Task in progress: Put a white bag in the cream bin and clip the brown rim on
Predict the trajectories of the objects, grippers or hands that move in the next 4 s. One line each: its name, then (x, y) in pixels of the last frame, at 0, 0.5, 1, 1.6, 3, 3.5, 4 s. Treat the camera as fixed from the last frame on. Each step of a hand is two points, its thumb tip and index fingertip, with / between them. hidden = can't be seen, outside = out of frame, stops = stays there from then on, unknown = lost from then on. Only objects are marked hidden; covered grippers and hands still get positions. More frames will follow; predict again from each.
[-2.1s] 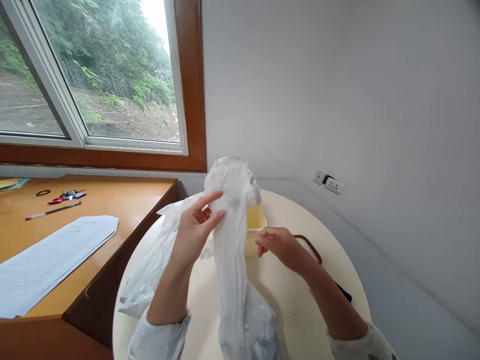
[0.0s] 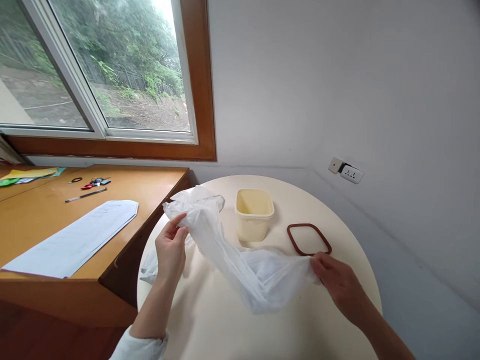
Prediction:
white plastic bag with crumpled paper: (240, 262) (237, 263) (249, 265) (255, 262) (247, 271) (255, 258) (261, 266)
left hand: (189, 226)/(186, 214) (214, 243)/(200, 210) (216, 254)/(213, 228) (201, 251)/(194, 231) (213, 248)/(203, 261) (196, 240)/(191, 235) (207, 283)/(216, 276)
right hand: (316, 258)/(327, 280) (278, 297)/(274, 270) (293, 261)/(292, 264) (317, 250)/(316, 255) (281, 252)/(280, 236) (319, 242)/(313, 238) (329, 268)/(323, 273)

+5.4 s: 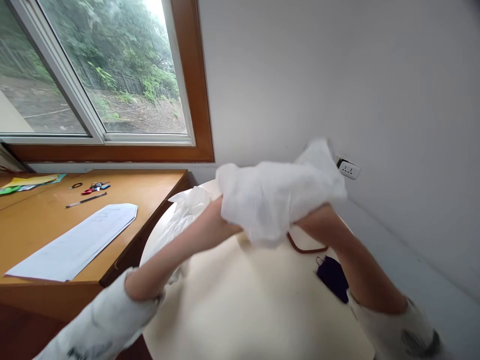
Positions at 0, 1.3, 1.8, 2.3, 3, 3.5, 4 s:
white plastic bag with crumpled paper: (274, 195) (254, 189) (255, 188) (254, 189) (253, 190) (249, 178) (255, 221)
left hand: (248, 224)/(252, 211) (235, 202)/(242, 201) (250, 205)/(247, 212) (247, 208)/(240, 214) (240, 181)/(236, 181) (220, 177)/(216, 177) (185, 239)/(193, 229)

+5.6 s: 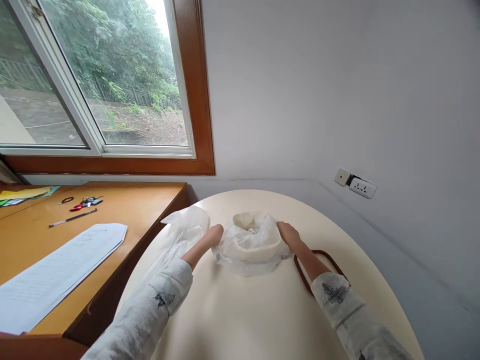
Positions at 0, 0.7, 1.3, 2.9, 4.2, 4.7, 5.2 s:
white plastic bag with crumpled paper: (251, 243) (254, 251) (251, 252) (253, 278) (248, 301) (246, 303) (250, 306)
cream plastic bin: (252, 244) (252, 244) (252, 244) (250, 271) (248, 286) (247, 283) (252, 287)
right hand: (273, 229)/(274, 227) (275, 258)/(276, 259) (273, 267)/(279, 276) unknown

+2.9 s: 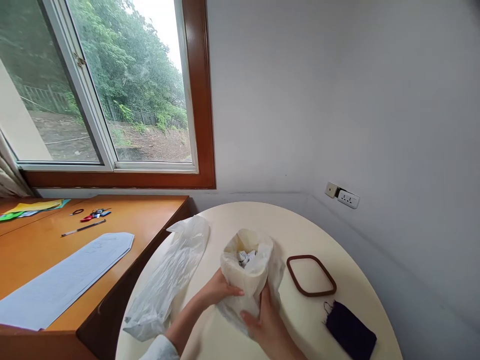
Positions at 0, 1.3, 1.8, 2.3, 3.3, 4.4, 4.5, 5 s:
white plastic bag with crumpled paper: (249, 272) (244, 283) (240, 285) (244, 288) stops
cream plastic bin: (247, 270) (244, 278) (244, 275) (248, 280) stops
left hand: (246, 294)/(247, 262) (228, 309)/(218, 316) (213, 256)/(222, 245) (233, 267)/(235, 257) (217, 270)/(215, 275) (233, 294)/(239, 291) (232, 296)/(243, 292) (228, 299)/(240, 304)

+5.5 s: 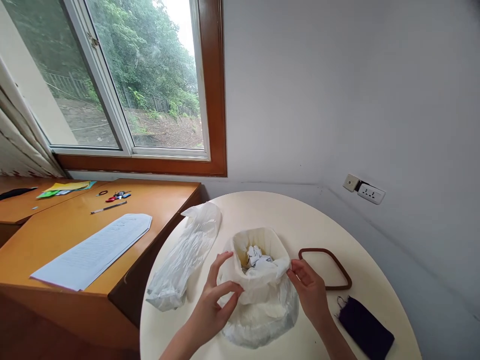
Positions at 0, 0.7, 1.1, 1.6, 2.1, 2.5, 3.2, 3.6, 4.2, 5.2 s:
white plastic bag with crumpled paper: (259, 284) (252, 291) stops
brown square rim: (325, 269) (325, 269) (323, 268) (317, 247) (269, 246) (252, 244) (258, 249) (262, 253) (256, 251) (250, 251)
left hand: (234, 292)/(243, 298) (246, 283)/(250, 263) (263, 278)/(279, 273) (249, 297)/(264, 299) (241, 261)/(235, 238) (237, 248)/(231, 228) (235, 237)/(230, 223) (236, 239)/(238, 230) (234, 238)/(237, 229) (232, 237)/(237, 230)
right hand: (287, 270)/(288, 268) (306, 279)/(304, 271) (310, 278)/(306, 266) (317, 269)/(313, 261) (275, 284)/(261, 272) (284, 268)/(280, 247) (288, 260)/(281, 242) (290, 261)/(284, 244) (283, 264)/(279, 245) (274, 263)/(271, 246)

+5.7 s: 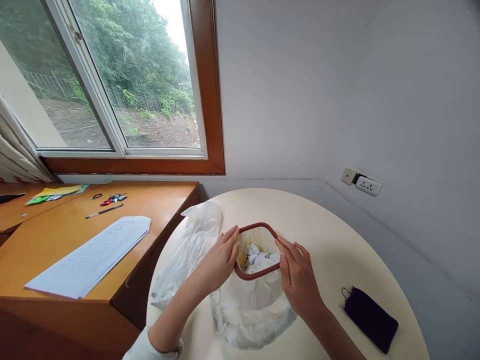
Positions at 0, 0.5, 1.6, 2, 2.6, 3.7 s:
white plastic bag with crumpled paper: (254, 290) (254, 290) (254, 290) (254, 290) (266, 298) (241, 236)
cream plastic bin: (257, 273) (257, 273) (257, 273) (257, 273) (266, 276) (243, 227)
brown square rim: (258, 251) (256, 251) (264, 263) (262, 263) (262, 260) (240, 212)
left hand: (241, 244)/(241, 228) (257, 269)/(237, 229) (259, 298)/(241, 292) (244, 299)/(232, 251) (260, 297)/(245, 267) (245, 254)/(249, 245)
right hand: (282, 256)/(273, 240) (282, 255)/(273, 237) (275, 259)/(286, 282) (300, 252)/(291, 246) (286, 285)/(282, 268) (265, 254)/(264, 235)

